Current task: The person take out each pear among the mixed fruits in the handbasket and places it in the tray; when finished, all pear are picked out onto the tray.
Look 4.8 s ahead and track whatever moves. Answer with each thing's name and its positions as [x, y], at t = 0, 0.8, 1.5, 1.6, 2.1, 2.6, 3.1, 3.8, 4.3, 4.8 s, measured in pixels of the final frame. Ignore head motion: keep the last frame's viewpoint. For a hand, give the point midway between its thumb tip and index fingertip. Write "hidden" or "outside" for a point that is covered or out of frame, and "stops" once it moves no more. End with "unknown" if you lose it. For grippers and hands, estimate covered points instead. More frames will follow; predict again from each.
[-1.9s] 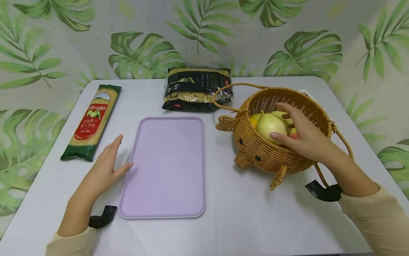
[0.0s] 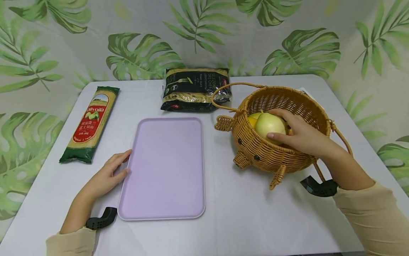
pale yellow pear with stem: [270, 127] [276, 124] [290, 116] [290, 116] [262, 134] [196, 147] [163, 140] [155, 138] [152, 138] [151, 139]
right hand: [270, 123] [277, 119] [292, 113] [293, 114] [265, 136] [198, 148] [165, 139] [157, 137] [154, 135] [155, 134]

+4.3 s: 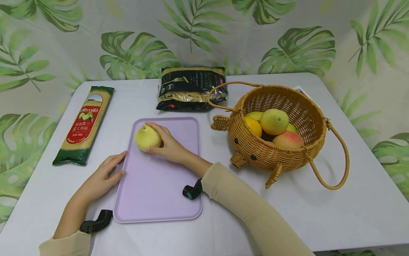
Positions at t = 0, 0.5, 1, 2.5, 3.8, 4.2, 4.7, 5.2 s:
right hand: [150, 136] [151, 134] [167, 134] [292, 103] [278, 112] [275, 115] [273, 117] [272, 119]

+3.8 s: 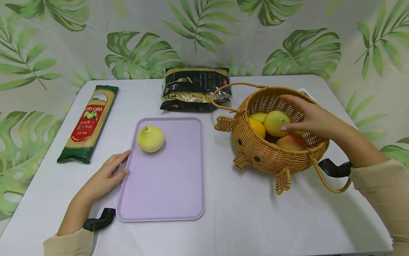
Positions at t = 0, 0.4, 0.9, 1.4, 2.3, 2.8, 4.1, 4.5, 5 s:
yellow-green pear: [278, 123] [278, 123] [278, 123] [278, 124] [278, 123] [286, 115] [209, 170] [191, 156] [184, 144]
right hand: [282, 113] [279, 116] [277, 119] [276, 120] [275, 120] [283, 111] [210, 165] [192, 151] [185, 139]

